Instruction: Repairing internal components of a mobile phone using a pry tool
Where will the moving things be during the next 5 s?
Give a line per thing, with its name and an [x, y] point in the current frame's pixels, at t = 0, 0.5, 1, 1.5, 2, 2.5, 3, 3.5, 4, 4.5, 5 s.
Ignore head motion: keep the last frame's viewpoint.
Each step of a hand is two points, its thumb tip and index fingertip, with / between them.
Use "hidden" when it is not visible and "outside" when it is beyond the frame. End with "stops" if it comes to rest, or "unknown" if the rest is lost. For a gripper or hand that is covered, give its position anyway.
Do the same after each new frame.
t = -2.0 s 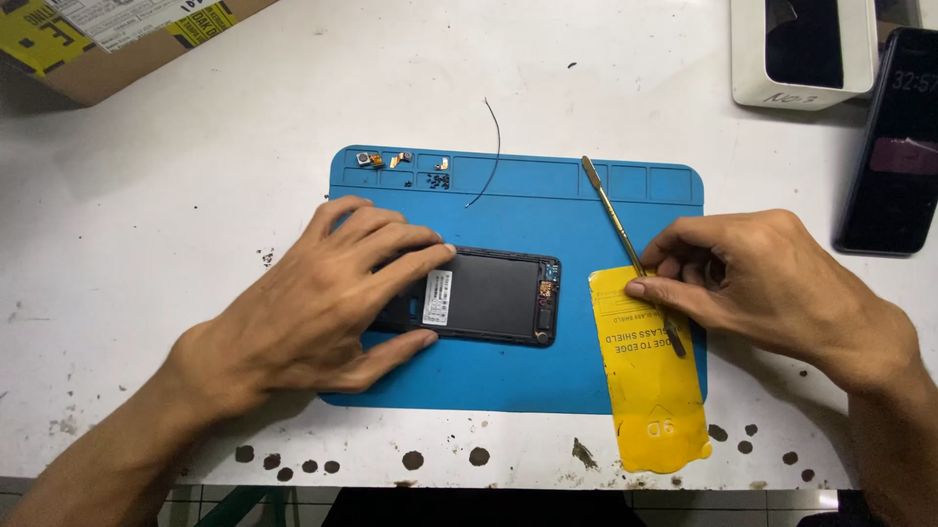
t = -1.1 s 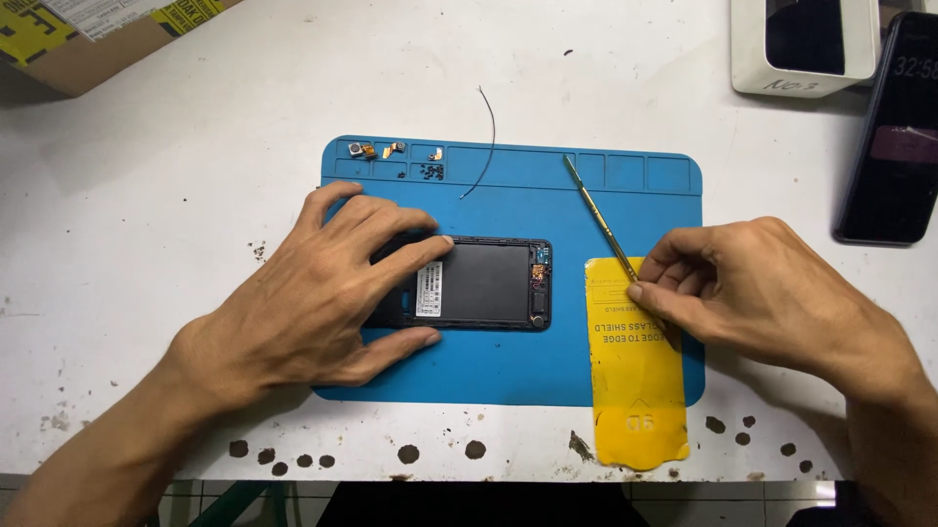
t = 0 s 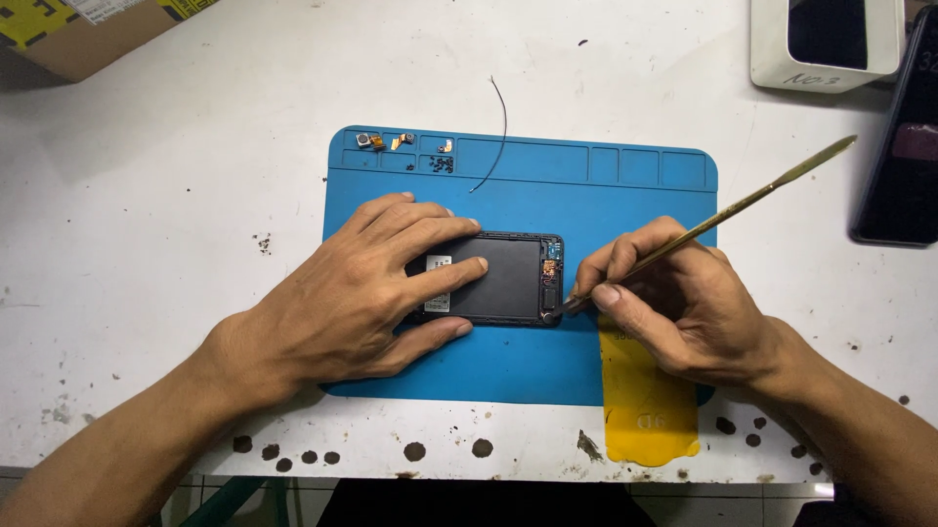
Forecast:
gold metal pry tool: [706, 225] [708, 238] [726, 293] [704, 264] [647, 299] [654, 278] [680, 242] [658, 301] [684, 210] [680, 221] [701, 280]
left hand: [467, 331]/[485, 266] [467, 332]/[485, 264] [467, 330]/[482, 266] [466, 330]/[482, 263] [470, 331]/[472, 267] [473, 304]/[471, 294] [477, 345]/[494, 264] [473, 332]/[487, 271] stops
right hand: [603, 296]/[615, 276] [603, 302]/[617, 284] [603, 314]/[608, 316] [597, 315]/[603, 298] [662, 328]/[605, 269] [661, 306]/[632, 256] [670, 259]/[632, 285] [652, 321]/[603, 242] [635, 276]/[642, 234] [620, 277]/[626, 254] [615, 308]/[631, 304]

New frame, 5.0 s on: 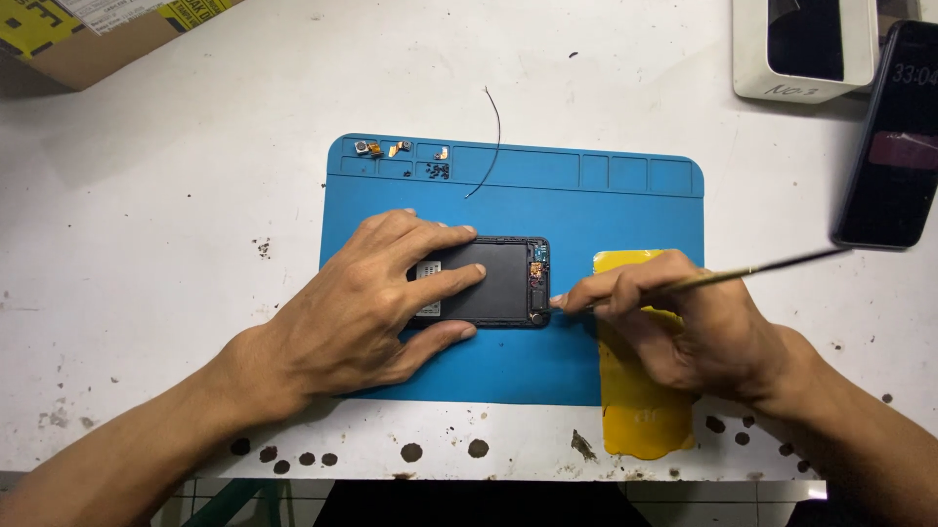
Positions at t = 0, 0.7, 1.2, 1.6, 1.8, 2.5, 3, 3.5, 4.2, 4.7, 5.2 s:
gold metal pry tool: [689, 283] [673, 255] [624, 205] [656, 244] [623, 199] [658, 239] [727, 301] [684, 400] [565, 428] [586, 425] [658, 415]
right hand: [608, 310]/[623, 306] [600, 296]/[610, 286] [582, 258]/[591, 247] [589, 289]/[598, 289] [578, 267]/[584, 254] [588, 291]/[600, 284] [615, 333]/[637, 309] [595, 376]/[572, 345] [537, 393]/[541, 348] [549, 390]/[562, 381] [598, 398]/[580, 374]

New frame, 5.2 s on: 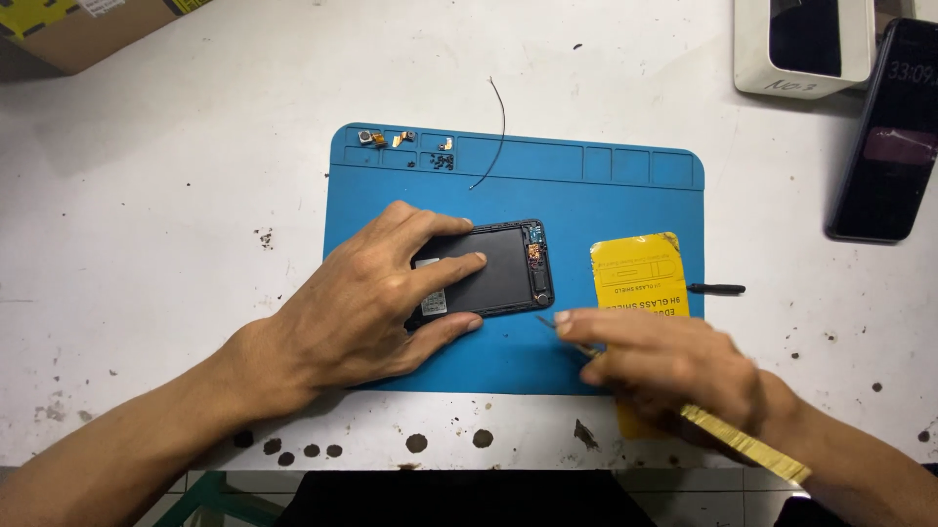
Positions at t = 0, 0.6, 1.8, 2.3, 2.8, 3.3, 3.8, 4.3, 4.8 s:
black opened phone frame: [462, 285] [484, 271] [484, 269] [469, 265] stops
gold metal pry tool: [667, 401] [649, 234] [717, 309] [683, 327] [679, 326] [685, 324] [694, 323] [691, 324] [704, 349]
left hand: [475, 323]/[480, 257] [475, 313]/[478, 261] [499, 351]/[538, 291] [509, 323]/[532, 265] stops
right hand: [606, 386]/[590, 362] [635, 279]/[640, 253] [662, 324]/[614, 274] [600, 330]/[580, 308] [596, 330]/[575, 303] [599, 328]/[577, 304] [597, 334]/[582, 300] [600, 332]/[578, 305] [604, 330]/[596, 328]

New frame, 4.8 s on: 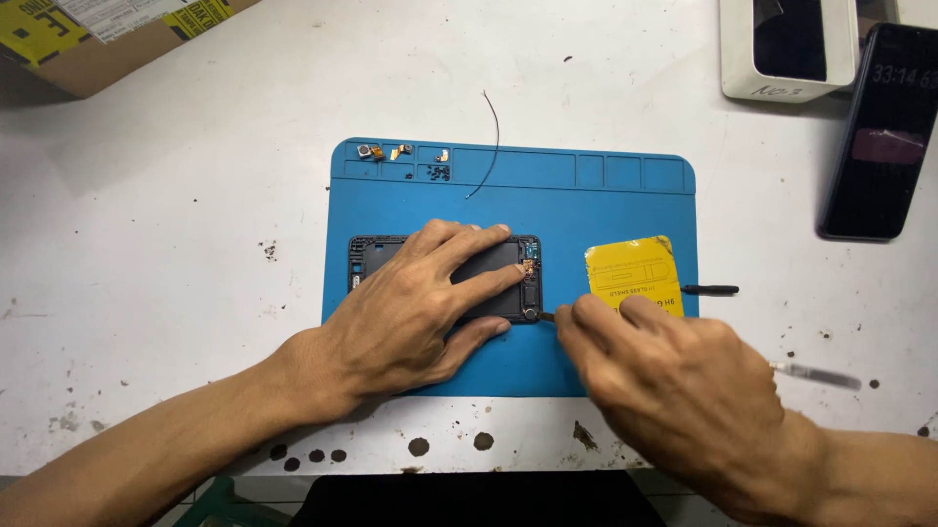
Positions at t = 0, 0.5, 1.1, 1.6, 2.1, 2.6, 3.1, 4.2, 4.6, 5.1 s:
gold metal pry tool: [695, 348] [694, 328] [653, 284] [681, 276] [668, 275] [640, 237] [629, 214] [596, 217] [645, 218] [598, 217]
right hand: [597, 332]/[590, 330] [600, 326]/[572, 308] [581, 308]/[560, 302] [589, 304]/[575, 288] [562, 302]/[566, 295] [546, 293]/[581, 328] [550, 282]/[600, 301] [549, 297]/[557, 297] [589, 262]/[618, 288] [540, 305]/[559, 299]

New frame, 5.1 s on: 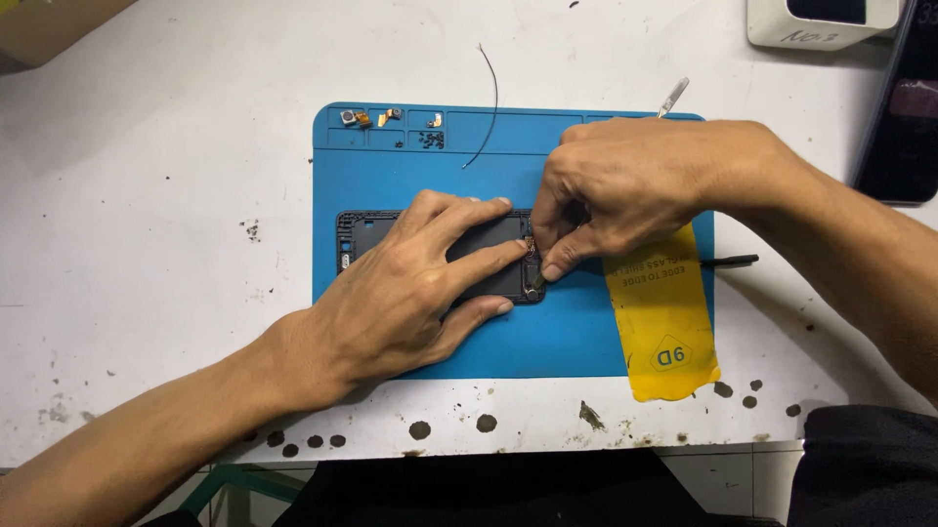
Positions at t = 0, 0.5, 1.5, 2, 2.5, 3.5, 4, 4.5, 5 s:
black opened phone frame: [457, 249] [456, 251] [455, 250] [456, 251] [464, 274] [466, 266] [467, 269] [458, 251] [456, 249]
gold metal pry tool: [610, 186] [627, 191] [604, 170] [610, 188] [678, 165] [676, 159] [676, 159] [676, 159] [664, 167]
left hand: [508, 307]/[521, 245] [506, 308]/[522, 244] [507, 307]/[522, 244] [506, 308]/[521, 245] [508, 310]/[516, 222] [507, 306]/[502, 209] [510, 306]/[509, 213] [507, 307]/[524, 233] [509, 308]/[514, 237]
right hand: [545, 282]/[566, 275] [555, 271]/[569, 271] [546, 280]/[553, 273] [547, 280]/[546, 279] [601, 210]/[571, 187] [543, 293]/[560, 286] [558, 228]/[567, 223] [527, 213]/[518, 196] [641, 199]/[622, 177]

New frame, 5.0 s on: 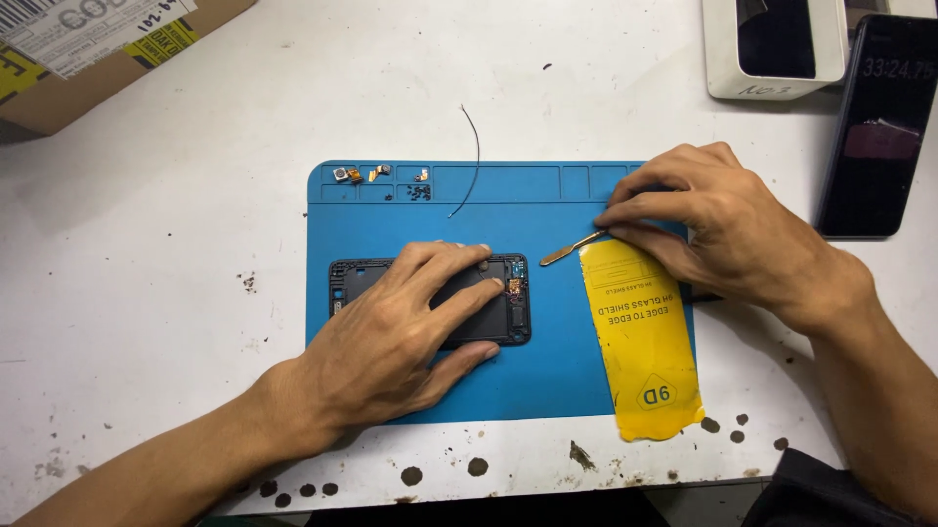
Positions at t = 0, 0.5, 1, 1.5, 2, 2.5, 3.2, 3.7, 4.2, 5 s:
black opened phone frame: [443, 296] [435, 298] [450, 322] [439, 304] [453, 321] [459, 317] [455, 330] [467, 363] [510, 377] [507, 383]
gold metal pry tool: [633, 217] [642, 206] [648, 205] [646, 205] [641, 204] [711, 197] [762, 260] [738, 276] [697, 295] [666, 269]
left hand: [494, 351]/[498, 283] [482, 361]/[485, 300] [482, 366]/[488, 280] [491, 358]/[507, 294] [493, 357]/[475, 298] [490, 345]/[476, 251] [467, 282]/[476, 242] [421, 457]/[456, 373] [531, 477]/[524, 467] [435, 334]/[453, 294]
right hand: [618, 242]/[599, 222] [624, 222]/[614, 199] [634, 221]/[634, 182] [540, 368]/[517, 295] [626, 225]/[617, 189] [687, 170]/[727, 131] [704, 267]/[646, 264] [661, 283]/[630, 284] [609, 303]/[575, 293] [584, 290]/[553, 288]

